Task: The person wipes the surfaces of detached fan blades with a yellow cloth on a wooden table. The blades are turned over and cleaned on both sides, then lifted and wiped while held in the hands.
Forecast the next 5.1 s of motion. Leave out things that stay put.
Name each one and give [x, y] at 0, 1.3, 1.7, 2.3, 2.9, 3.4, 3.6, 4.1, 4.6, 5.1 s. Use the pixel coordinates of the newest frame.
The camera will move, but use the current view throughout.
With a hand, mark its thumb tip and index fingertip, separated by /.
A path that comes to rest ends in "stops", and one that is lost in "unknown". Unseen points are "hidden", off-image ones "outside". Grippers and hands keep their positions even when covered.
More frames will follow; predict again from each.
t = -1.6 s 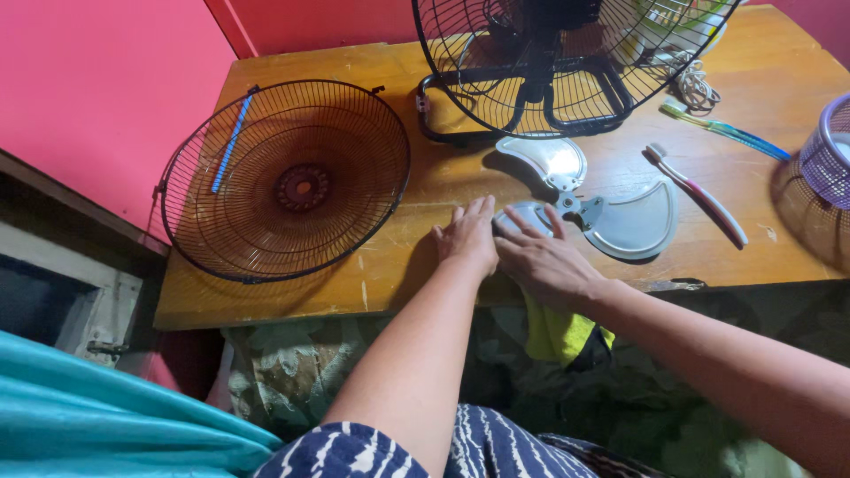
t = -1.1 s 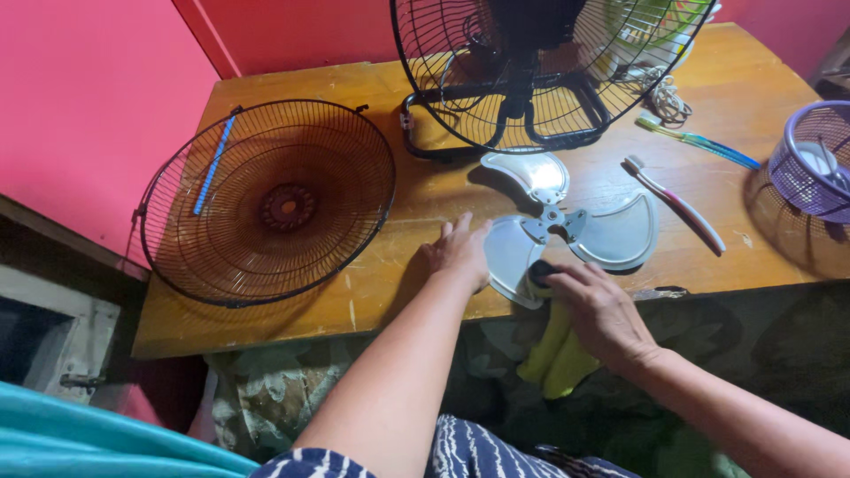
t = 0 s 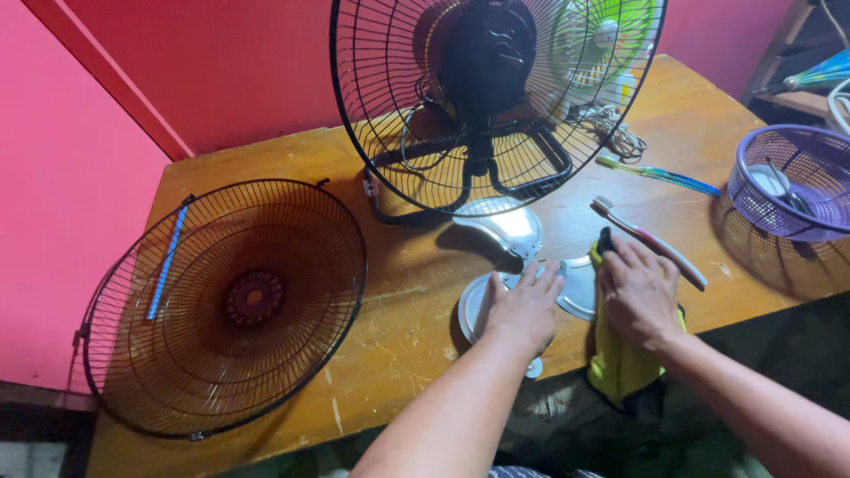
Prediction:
yellow cloth with black trim: [622, 343] [634, 338] [640, 336] [638, 347] [643, 350] [639, 342] [652, 348] [645, 349] [639, 364] [625, 369]
left hand: [543, 307]/[560, 276] [532, 315]/[561, 275] [535, 316]/[563, 273] [536, 315]/[560, 273] [535, 314]/[561, 273] [535, 316]/[558, 272] [535, 312]/[550, 265] [537, 303]/[538, 252] [530, 307]/[530, 258] [531, 310]/[541, 264]
right hand: [600, 274]/[602, 260] [612, 268]/[605, 251] [618, 263]/[606, 246] [609, 282]/[589, 259] [633, 289]/[614, 262] [618, 282]/[608, 251] [593, 302]/[561, 267] [575, 296]/[555, 273] [583, 318]/[562, 307] [574, 316]/[566, 298]

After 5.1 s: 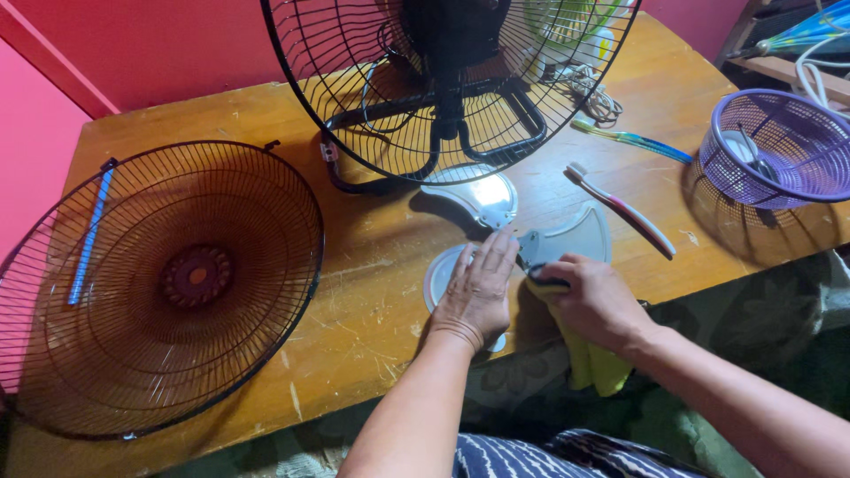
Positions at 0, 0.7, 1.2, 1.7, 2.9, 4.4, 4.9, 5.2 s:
yellow cloth with black trim: [595, 348] [613, 255] [620, 286] [630, 297] [604, 327] [608, 313] [604, 320] [591, 336]
right hand: [547, 293]/[539, 274] [618, 166]/[625, 156] [528, 260]/[524, 240] [539, 268]/[530, 243] [560, 258]/[546, 235] [592, 243]/[584, 203] [583, 249]/[584, 211] [572, 264]/[568, 227]

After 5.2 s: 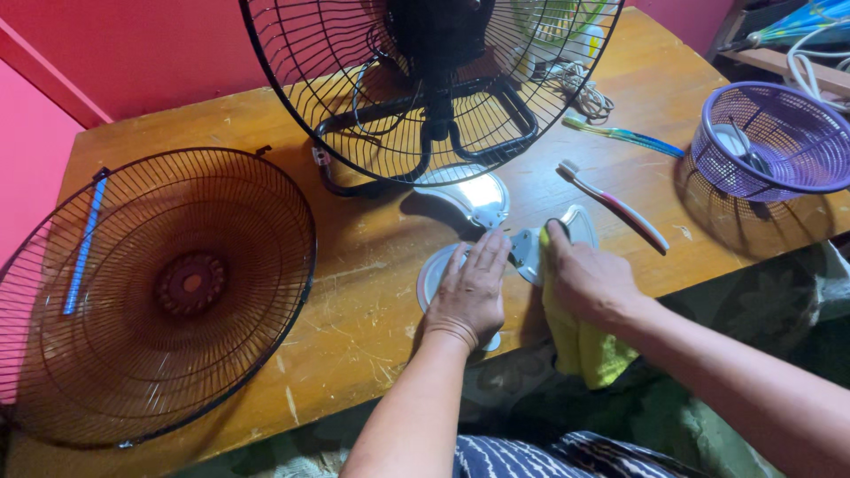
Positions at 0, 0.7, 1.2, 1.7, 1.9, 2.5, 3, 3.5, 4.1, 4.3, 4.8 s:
three-blade fan propeller, blue and silver: [498, 240] [500, 242] [501, 238] [498, 240] [498, 239] [499, 241] [491, 235] [494, 240] [506, 241] [510, 246] [516, 296]
yellow cloth with black trim: [584, 335] [575, 371] [587, 364] [590, 332] [579, 343] [569, 355] [549, 356] [553, 371] [602, 332] [604, 336] [697, 324]
left hand: [496, 284]/[505, 239] [498, 284]/[507, 237] [496, 285]/[507, 239] [496, 284]/[506, 239] [499, 281]/[506, 239] [501, 282]/[501, 226] [480, 283]/[483, 222] [482, 287]/[483, 226] [499, 282]/[500, 242] [496, 283]/[505, 244] [498, 308]/[516, 276]
right hand: [564, 263]/[560, 226] [578, 315]/[572, 264] [588, 298]/[592, 271] [576, 260]/[581, 241] [544, 272]/[546, 235] [530, 279]/[528, 242] [504, 281]/[482, 242] [494, 327]/[486, 312] [608, 270]/[618, 240] [608, 281]/[603, 261] [705, 276]/[683, 256]

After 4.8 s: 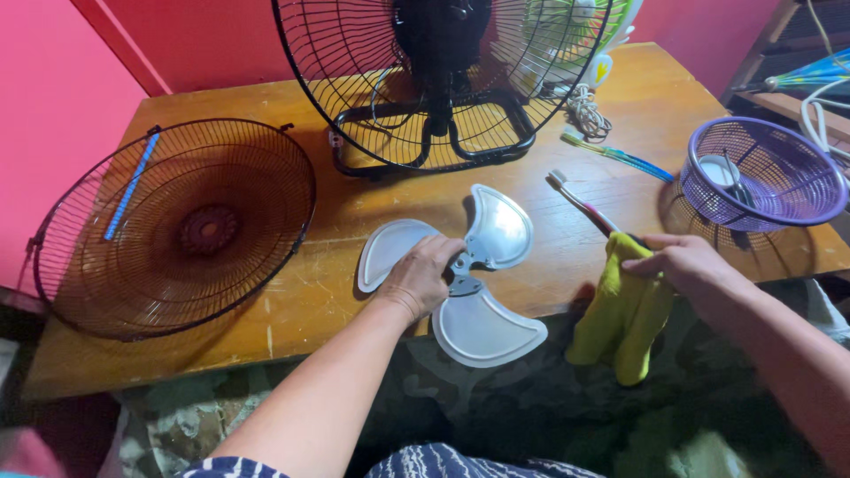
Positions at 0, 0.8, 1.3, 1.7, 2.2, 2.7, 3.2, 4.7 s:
three-blade fan propeller, blue and silver: [458, 266] [461, 268] [460, 262] [458, 266] [468, 264] [524, 252] [611, 235] [558, 227]
yellow cloth with black trim: [622, 312] [570, 280] [588, 278] [556, 322] [560, 317] [592, 297] [601, 318] [595, 227]
left hand: [441, 273]/[461, 248] [476, 283]/[471, 256] [480, 285]/[474, 246] [475, 287]/[471, 245] [483, 273]/[483, 241] [553, 255]/[527, 227] [623, 215]/[588, 166] [557, 145]/[604, 187]
right hand: [629, 267]/[619, 251] [484, 243]/[479, 211] [506, 259]/[494, 230] [519, 260]/[521, 242] [536, 264]/[542, 247] [620, 241]/[596, 237] [643, 198]/[625, 203] [576, 218]/[573, 193]

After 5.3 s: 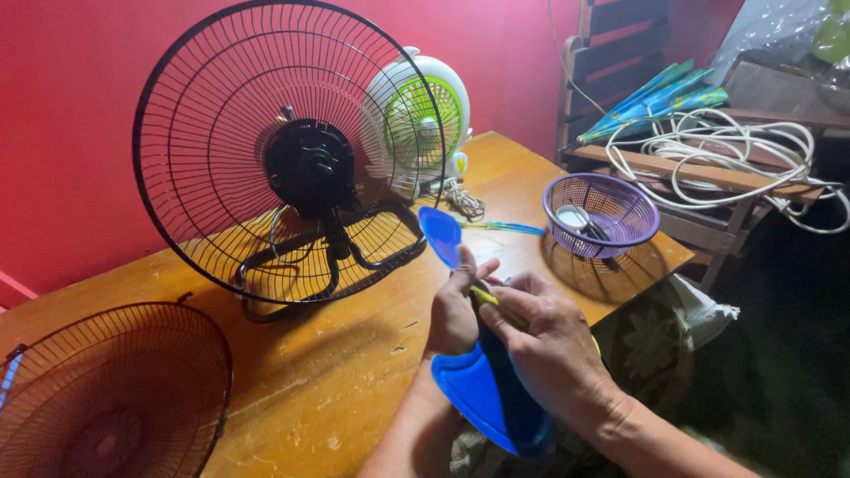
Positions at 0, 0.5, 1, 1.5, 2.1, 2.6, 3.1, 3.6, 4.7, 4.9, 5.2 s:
three-blade fan propeller, blue and silver: [483, 312] [480, 301] [459, 320] [442, 327] [425, 334] [430, 329] [441, 332] [452, 325] [421, 322] [422, 317] [412, 304]
yellow cloth with black trim: [498, 305] [560, 328] [558, 406] [558, 411] [545, 415] [520, 406] [510, 388] [514, 368] [487, 356] [491, 355] [504, 379]
left hand: [458, 246]/[497, 254] [444, 240]/[483, 253] [437, 254]/[498, 263] [412, 258]/[476, 262] [361, 259]/[440, 239] [356, 253]/[443, 234] [384, 253]/[453, 238] [407, 264]/[465, 254] [379, 255]/[409, 251] [375, 251]/[411, 244] [341, 248]/[394, 239]
right hand: [487, 300]/[482, 291] [554, 247]/[542, 255] [480, 306]/[476, 281] [462, 311]/[453, 288] [445, 323]/[432, 302] [430, 297]/[415, 258] [426, 264]/[419, 225] [452, 245]/[455, 210] [469, 281]/[458, 262] [467, 300]/[449, 277] [510, 317]/[490, 313]

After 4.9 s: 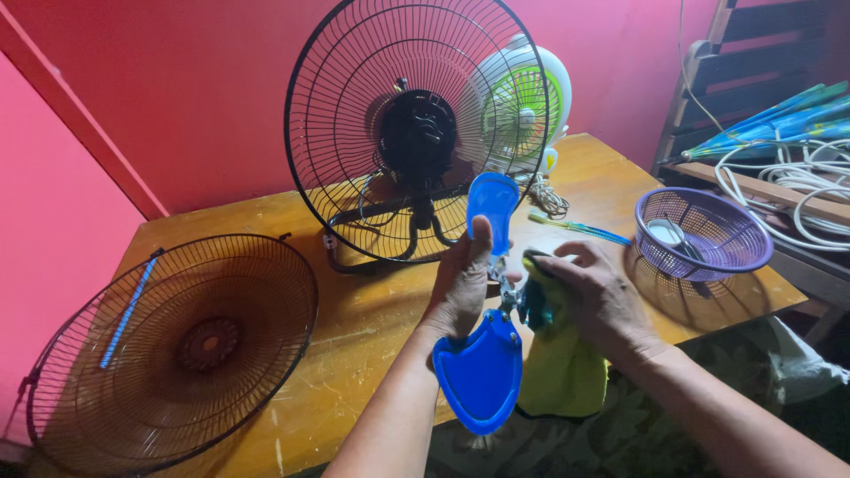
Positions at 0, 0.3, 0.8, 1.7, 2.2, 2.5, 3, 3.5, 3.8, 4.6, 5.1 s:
three-blade fan propeller, blue and silver: [505, 295] [501, 279] [509, 272] [488, 244] [485, 235] [496, 229] [527, 255] [493, 281] [449, 253] [478, 271] [445, 253]
yellow cloth with black trim: [563, 348] [565, 381] [567, 325] [530, 377] [521, 387] [526, 387] [598, 365] [589, 369] [590, 336] [526, 360] [520, 385]
left hand: [478, 222]/[504, 228] [452, 212]/[491, 219] [494, 240]/[495, 228] [473, 227]/[472, 213] [462, 221]/[461, 205] [480, 233]/[471, 220] [462, 278]/[418, 249] [512, 291]/[491, 306] [468, 254]/[455, 272] [490, 279]/[482, 275] [457, 257]/[451, 255]
right hand: [549, 291]/[534, 266] [583, 323]/[562, 315] [597, 293]/[578, 294] [544, 331]/[523, 321] [540, 322]/[514, 313] [566, 291]/[546, 281] [626, 263]/[610, 257] [593, 265]/[579, 255] [620, 278]/[601, 282] [525, 309]/[511, 295] [531, 331]/[523, 338]

